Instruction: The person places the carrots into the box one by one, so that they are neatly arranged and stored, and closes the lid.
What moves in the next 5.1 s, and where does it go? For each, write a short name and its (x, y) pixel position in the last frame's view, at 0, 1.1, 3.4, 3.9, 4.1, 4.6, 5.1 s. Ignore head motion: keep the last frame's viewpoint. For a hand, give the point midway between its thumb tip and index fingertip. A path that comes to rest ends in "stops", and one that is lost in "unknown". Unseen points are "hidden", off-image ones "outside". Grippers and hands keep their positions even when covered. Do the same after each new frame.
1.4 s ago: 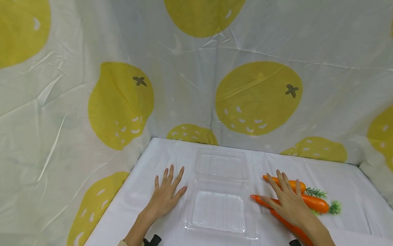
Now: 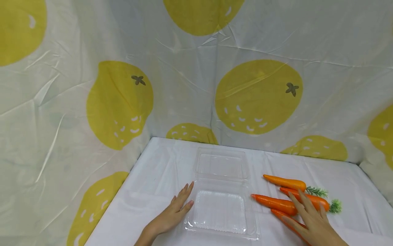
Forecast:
orange toy carrot with green leaves: (294, 225) (294, 225) hidden (287, 205) (281, 199) (257, 192) (240, 191)
right hand: (281, 204) (296, 222) unknown

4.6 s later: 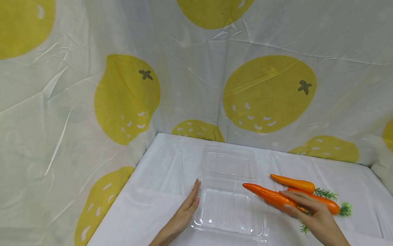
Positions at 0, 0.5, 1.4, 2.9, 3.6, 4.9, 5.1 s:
orange toy carrot with green leaves: (273, 197) (255, 195) (236, 195) (225, 195) stops
right hand: (279, 199) (259, 196) (240, 196) (228, 195) (226, 195) (235, 187) (243, 186)

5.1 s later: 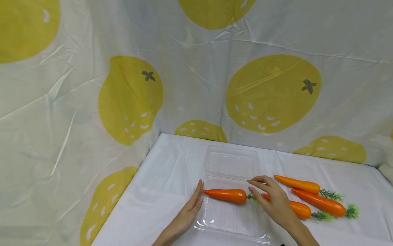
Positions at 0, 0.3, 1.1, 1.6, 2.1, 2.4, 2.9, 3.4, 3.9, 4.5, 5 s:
right hand: (246, 187) (260, 187) (281, 193) (290, 198) (299, 204) (296, 206) (292, 208) (289, 209) (287, 212) (289, 211) (294, 203)

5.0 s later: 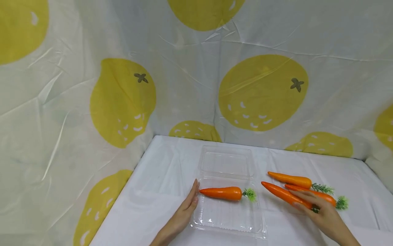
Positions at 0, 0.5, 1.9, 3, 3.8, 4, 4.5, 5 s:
orange toy carrot with green leaves: (288, 196) (281, 185) (233, 191) (223, 201) stops
right hand: (288, 198) (283, 188) (235, 192) (224, 203) (221, 209) (221, 209) (222, 209) (222, 206)

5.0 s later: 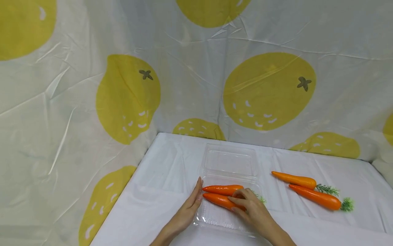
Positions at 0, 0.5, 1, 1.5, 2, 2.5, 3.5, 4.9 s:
right hand: (225, 205) (237, 191) (265, 185) (300, 192) (322, 200) (325, 203) (320, 201) (318, 205)

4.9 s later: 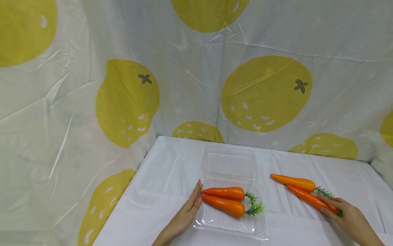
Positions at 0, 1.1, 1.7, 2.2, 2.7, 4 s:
orange toy carrot with green leaves: (314, 200) (312, 199) (305, 193) (301, 192) (298, 192) (288, 188)
right hand: (318, 206) (314, 203) (309, 199) (305, 198) (301, 196) (293, 194)

